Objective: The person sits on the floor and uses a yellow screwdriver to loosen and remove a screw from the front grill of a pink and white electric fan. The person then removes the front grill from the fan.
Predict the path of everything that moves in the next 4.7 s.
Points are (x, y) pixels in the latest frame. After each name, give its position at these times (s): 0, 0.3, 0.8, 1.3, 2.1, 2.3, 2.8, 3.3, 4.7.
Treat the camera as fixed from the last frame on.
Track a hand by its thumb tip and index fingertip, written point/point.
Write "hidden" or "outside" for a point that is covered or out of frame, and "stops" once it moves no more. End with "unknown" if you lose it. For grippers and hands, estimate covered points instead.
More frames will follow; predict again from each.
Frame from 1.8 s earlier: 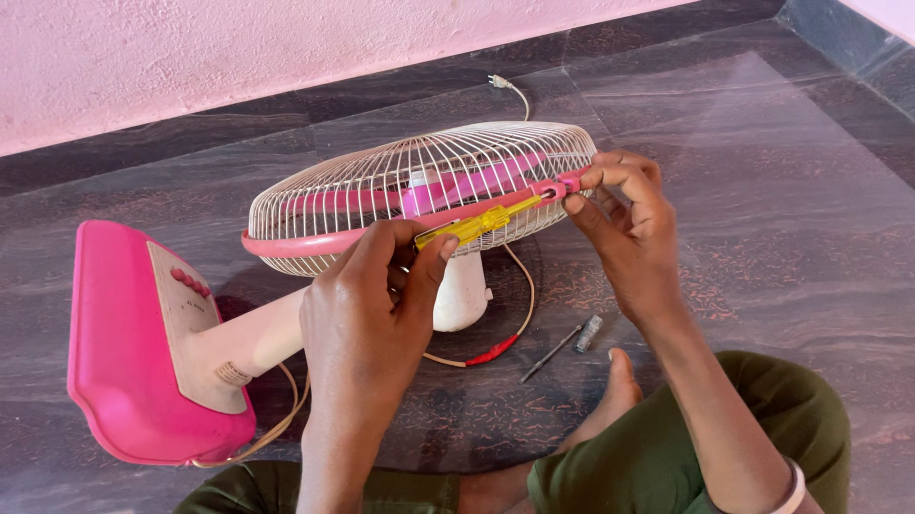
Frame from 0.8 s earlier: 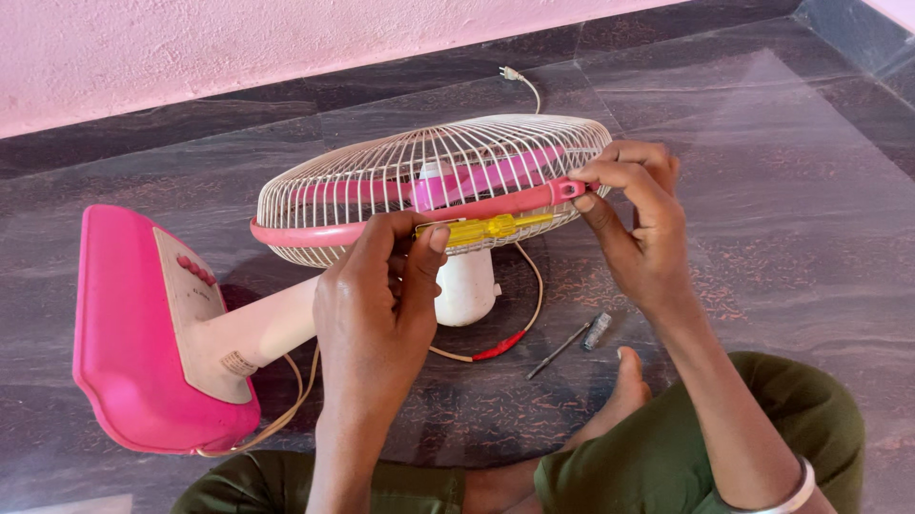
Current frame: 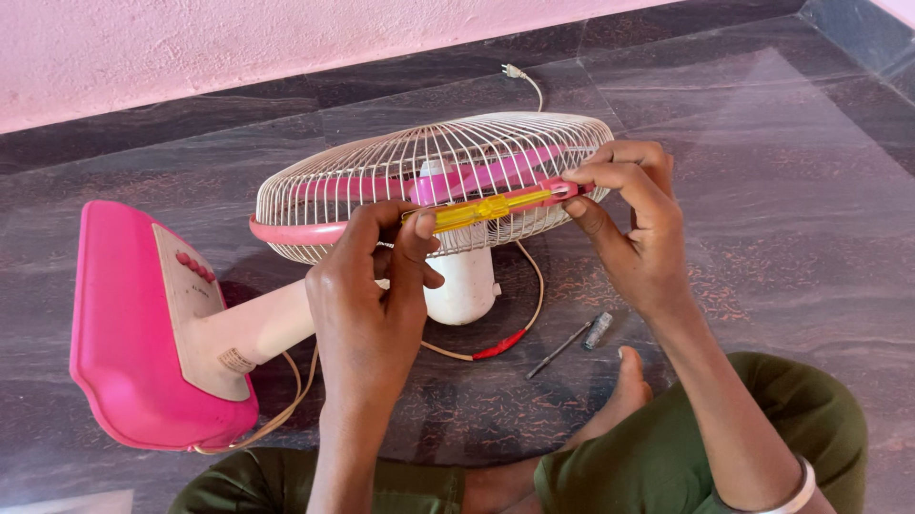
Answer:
left hand: (431, 215)/(422, 220) (429, 216)/(420, 220) (421, 218)/(416, 206) (431, 216)/(420, 196) (442, 221)/(428, 205) (448, 219)/(433, 211) (448, 201)/(411, 242) (444, 190)/(407, 259) (463, 256)/(415, 189)

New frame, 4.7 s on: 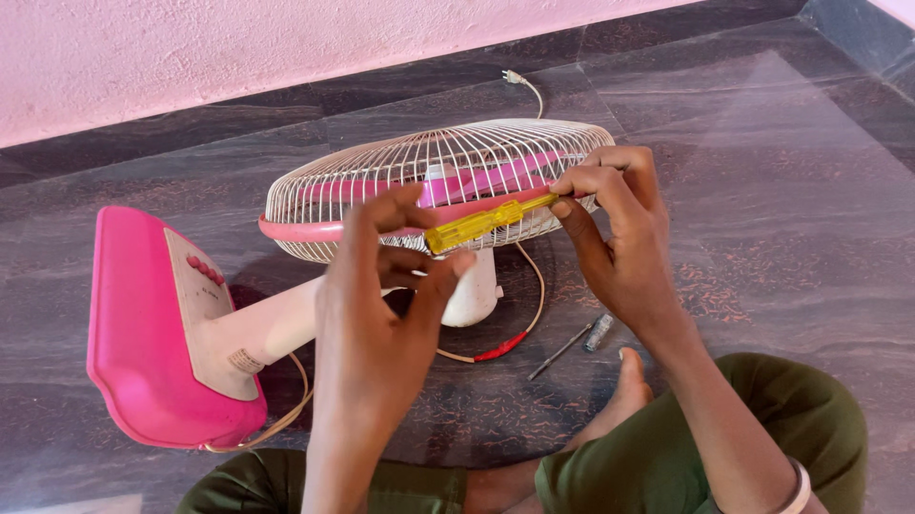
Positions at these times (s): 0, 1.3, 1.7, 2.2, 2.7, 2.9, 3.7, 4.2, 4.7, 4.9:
left hand: (464, 259)/(417, 195) (430, 233)/(423, 199) (433, 233)/(433, 200) (446, 221)/(430, 209) (447, 217)/(419, 243) (443, 209)/(407, 256) (440, 200)/(425, 268) (446, 260)/(435, 220) (443, 243)/(430, 228) (446, 235)/(429, 228)

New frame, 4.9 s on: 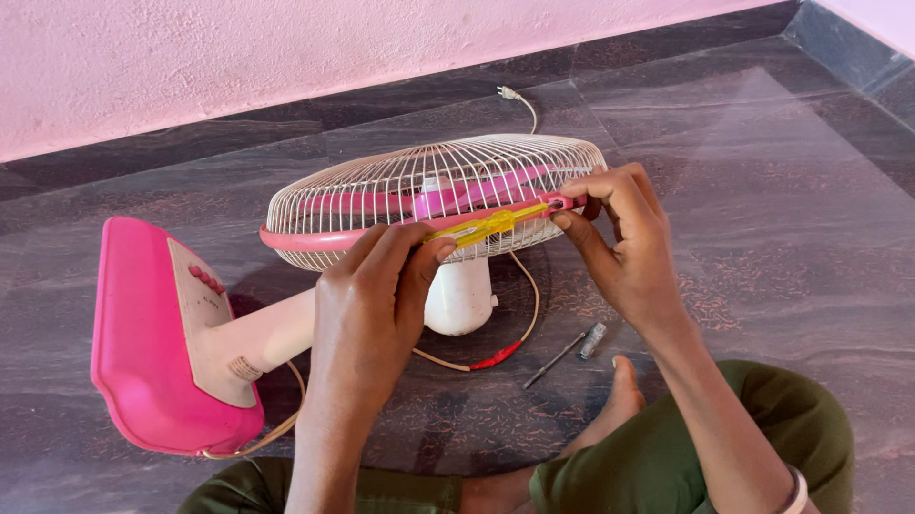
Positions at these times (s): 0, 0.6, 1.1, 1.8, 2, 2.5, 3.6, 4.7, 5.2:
left hand: (445, 242)/(429, 236) (435, 247)/(423, 231) (447, 238)/(432, 225) (425, 205)/(420, 269) (427, 206)/(421, 271) (426, 216)/(435, 262) (447, 246)/(431, 227) (433, 205)/(443, 286) (442, 257)/(434, 220)

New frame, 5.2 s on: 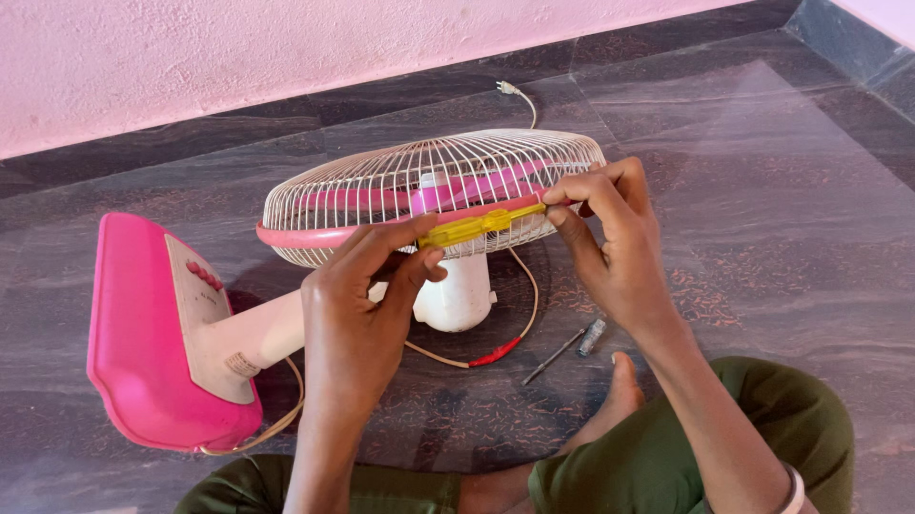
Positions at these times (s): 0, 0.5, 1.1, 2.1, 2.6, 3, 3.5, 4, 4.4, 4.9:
left hand: (436, 255)/(429, 217) (442, 222)/(428, 240) (440, 199)/(432, 267) (442, 245)/(433, 219) (446, 224)/(421, 240) (446, 204)/(412, 269) (435, 196)/(413, 273) (431, 220)/(413, 270) (450, 253)/(437, 221) (455, 199)/(422, 228)

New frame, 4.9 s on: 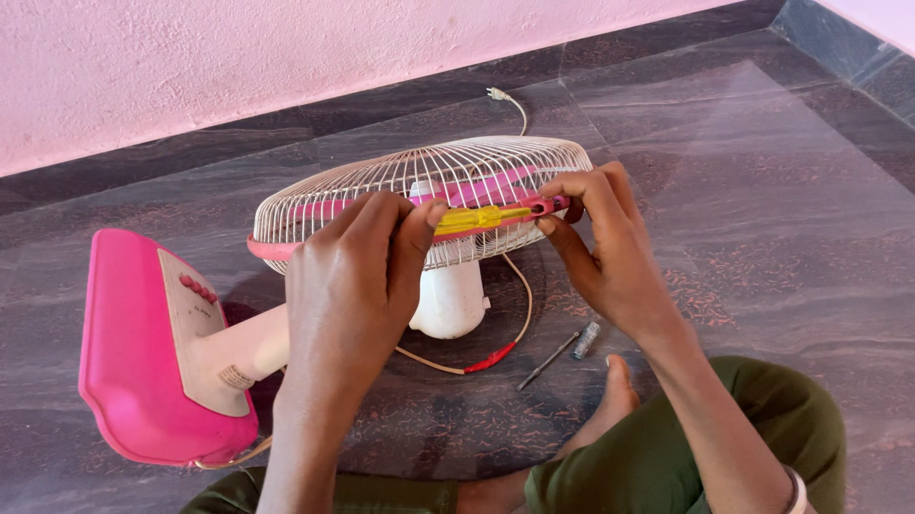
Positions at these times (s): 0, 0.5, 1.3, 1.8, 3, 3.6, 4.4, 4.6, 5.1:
yellow screwdriver: (473, 218) (476, 226) (468, 222) (470, 222) (436, 216) (439, 259) (462, 237) (452, 230) (463, 226)
left hand: (437, 206)/(406, 235) (420, 197)/(403, 279) (431, 243)/(414, 219) (436, 210)/(403, 267) (364, 231)/(378, 248) (469, 244)/(457, 235) (449, 239)/(433, 216) (430, 238)/(413, 216) (444, 236)/(431, 216)

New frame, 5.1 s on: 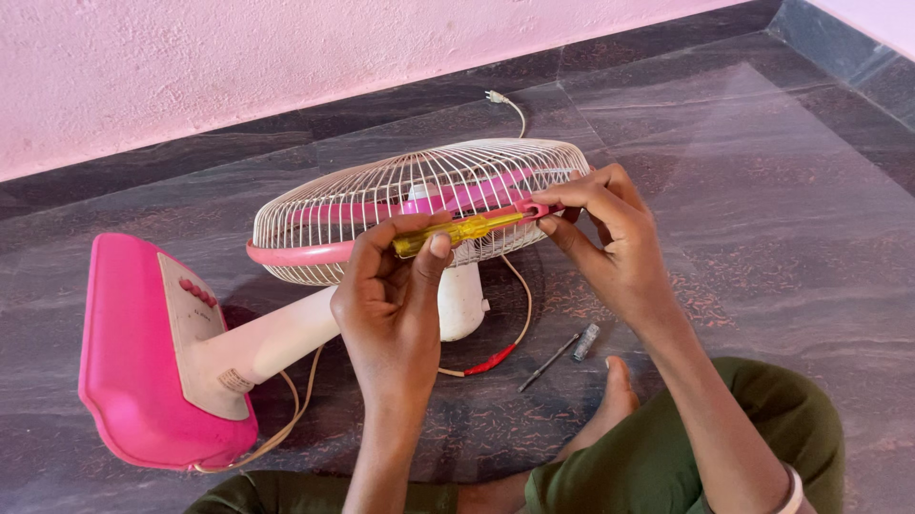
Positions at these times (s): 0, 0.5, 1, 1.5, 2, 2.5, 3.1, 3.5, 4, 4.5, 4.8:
left hand: (442, 240)/(428, 221) (450, 245)/(434, 219) (458, 250)/(441, 220) (452, 211)/(424, 258) (437, 204)/(414, 281) (459, 227)/(419, 232) (460, 243)/(434, 222) (459, 244)/(440, 230) (444, 258)/(432, 231) (448, 255)/(434, 230) (448, 251)/(433, 222)

